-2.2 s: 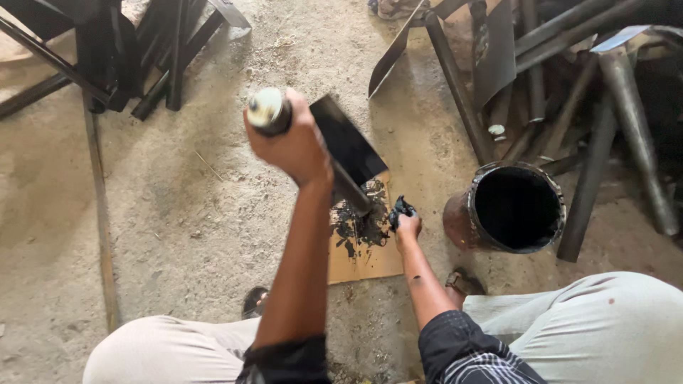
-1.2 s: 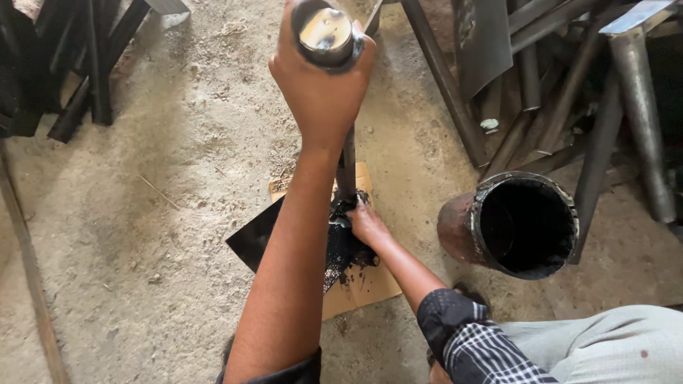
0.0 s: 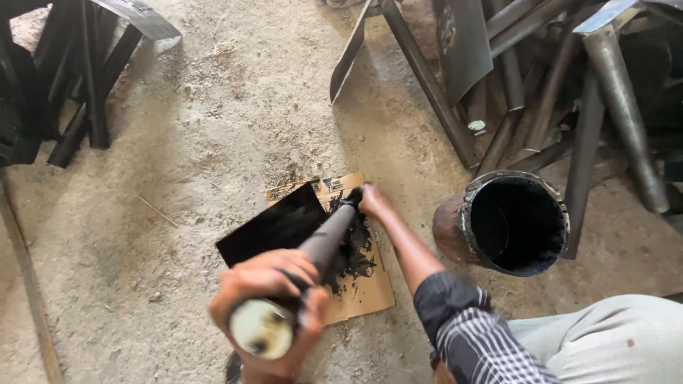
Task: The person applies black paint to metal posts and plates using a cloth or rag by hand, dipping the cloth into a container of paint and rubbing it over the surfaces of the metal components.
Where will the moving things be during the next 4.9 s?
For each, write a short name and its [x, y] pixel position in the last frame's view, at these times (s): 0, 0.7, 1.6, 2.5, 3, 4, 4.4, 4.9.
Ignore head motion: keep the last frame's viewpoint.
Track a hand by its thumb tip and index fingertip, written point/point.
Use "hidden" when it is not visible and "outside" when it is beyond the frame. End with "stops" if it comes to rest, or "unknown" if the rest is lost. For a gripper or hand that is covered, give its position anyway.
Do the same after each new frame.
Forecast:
metal hoe with pipe handle: [331, 233] [330, 201] [318, 195] [323, 208] [288, 234] [249, 243] [227, 114] [217, 171]
black paint-soaked rag: [355, 197] [372, 215] [319, 242] [329, 242] [368, 244] [407, 251] [410, 183] [358, 206]
left hand: [319, 290]/[286, 290] [320, 128]/[280, 109] [299, 78]/[262, 57] [296, 99]/[267, 87] [155, 167]/[124, 147] [284, 225]/[286, 226] [222, 185]/[188, 164] [201, 183]/[187, 176]
right hand: [362, 202]/[357, 192] [378, 208]/[376, 204] [336, 246]/[329, 244] [335, 246]/[327, 238] [367, 252]/[363, 239] [414, 235]/[397, 220] [408, 204]/[414, 179] [369, 235]/[350, 207]

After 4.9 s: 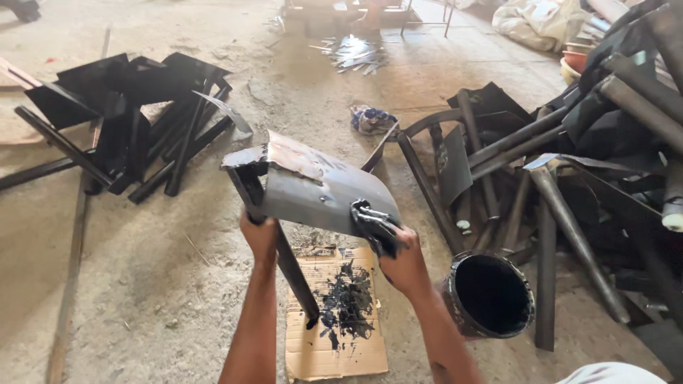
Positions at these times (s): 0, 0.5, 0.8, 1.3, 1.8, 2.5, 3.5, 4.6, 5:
metal hoe with pipe handle: [286, 203] [313, 230] [306, 232] [312, 228] [321, 223] [328, 206] [324, 197] [307, 230] [314, 227]
black paint-soaked rag: [375, 225] [337, 150] [364, 197] [376, 191] [369, 169] [416, 206] [373, 208] [365, 202] [344, 196]
left hand: [275, 208]/[267, 203] [288, 200]/[285, 199] [288, 204]/[285, 204] [298, 202]/[295, 202] [301, 197]/[298, 198] [304, 188]/[299, 188] [301, 184]/[288, 190] [276, 215]/[272, 218] [282, 208]/[278, 208]
right hand: [379, 245]/[370, 224] [341, 161]/[335, 146] [380, 221]/[358, 197] [379, 204]/[365, 184] [380, 180]/[375, 170] [426, 219]/[414, 197] [373, 223]/[363, 212] [374, 213]/[369, 208] [351, 217]/[353, 207]

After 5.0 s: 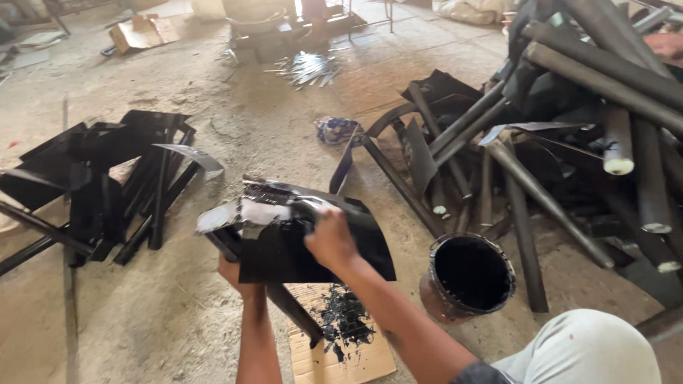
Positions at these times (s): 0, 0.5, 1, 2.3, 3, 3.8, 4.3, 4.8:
metal hoe with pipe handle: [283, 251] [281, 236] [298, 248] [309, 246] [318, 238] [285, 290] [298, 293] [283, 298]
black paint-soaked rag: [305, 214] [338, 212] [303, 188] [275, 192] [430, 205] [397, 240] [352, 272] [347, 289]
left hand: [247, 240]/[244, 240] [263, 232]/[249, 238] [278, 236]/[263, 237] [291, 232]/[277, 232] [289, 229]/[272, 228] [330, 286]/[325, 283] [218, 270]/[191, 285] [168, 263]/[172, 271]
right hand: [316, 233]/[316, 223] [338, 220]/[328, 208] [302, 203]/[288, 194] [287, 203]/[261, 197] [446, 206]/[444, 187] [413, 229]/[401, 224] [350, 268]/[347, 268] [343, 285]/[342, 286]

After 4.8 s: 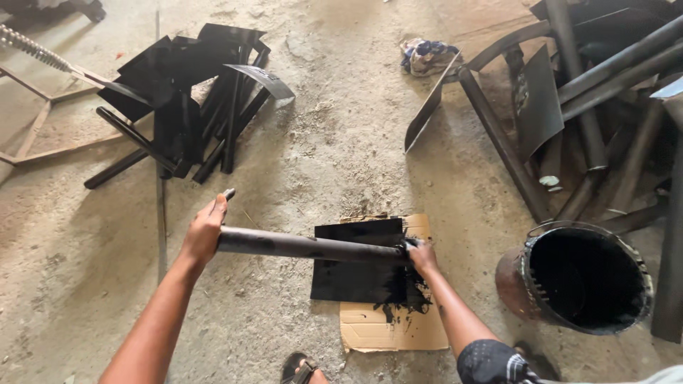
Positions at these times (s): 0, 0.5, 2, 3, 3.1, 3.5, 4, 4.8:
metal hoe with pipe handle: [336, 251] [360, 241] [381, 218] [372, 247] [362, 249] [371, 254] [387, 256] [360, 229]
black paint-soaked rag: [410, 247] [245, 203] [448, 225] [365, 237] [355, 238] [260, 268] [353, 222] [371, 154]
left hand: [222, 196]/[229, 202] [206, 154]/[244, 156] [361, 97]/[352, 103] [270, 239]/[270, 207] [268, 232]/[264, 194] [248, 260]/[245, 220] [302, 287]/[310, 256] [339, 216]/[311, 170]
right hand: [406, 243]/[405, 242] [248, 210]/[250, 204] [438, 227]/[445, 219] [368, 231]/[360, 226] [358, 234]/[344, 232] [238, 286]/[239, 269] [349, 216]/[350, 222] [387, 137]/[360, 138]

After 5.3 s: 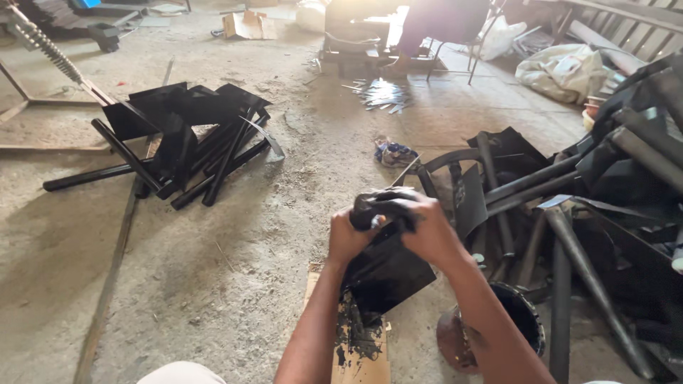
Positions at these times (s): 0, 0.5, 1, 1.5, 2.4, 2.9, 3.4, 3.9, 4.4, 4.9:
metal hoe with pipe handle: [371, 256] [370, 265] [364, 266] [334, 260] [163, 106] [112, 92] stops
black paint-soaked rag: [390, 208] [399, 189] [493, 240] [503, 236] hidden hidden hidden hidden hidden hidden
metal hoe with pipe handle: [430, 190] [430, 190] [430, 190] [430, 190] [430, 190] [430, 190] [430, 190] [430, 190] [430, 190] [468, 151]
left hand: [384, 218]/[373, 214] [382, 232]/[364, 230] [373, 228]/[365, 226] [319, 226]/[310, 231] [176, 221]/[142, 245] [285, 292]/[251, 296] [300, 303]/[272, 301] [373, 270]/[363, 260] [410, 203]/[395, 183] [383, 194]/[382, 195]
right hand: [400, 225]/[383, 201] [395, 210]/[383, 196] [504, 255]/[494, 234] [515, 258]/[510, 249] unknown

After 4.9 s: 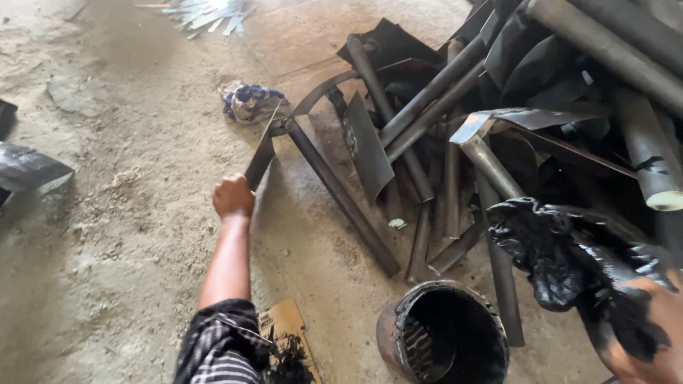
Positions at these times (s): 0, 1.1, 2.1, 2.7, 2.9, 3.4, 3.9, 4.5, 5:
black paint-soaked rag: hidden [556, 268] [455, 360] [419, 306] [415, 319] [442, 315] [447, 299] [456, 287] [427, 333]
metal hoe with pipe handle: [313, 155] [265, 153] [233, 383] outside outside outside outside outside outside
left hand: [241, 186]/[241, 186] [309, 279]/[323, 267] [137, 353]/[86, 344] outside outside outside outside outside outside

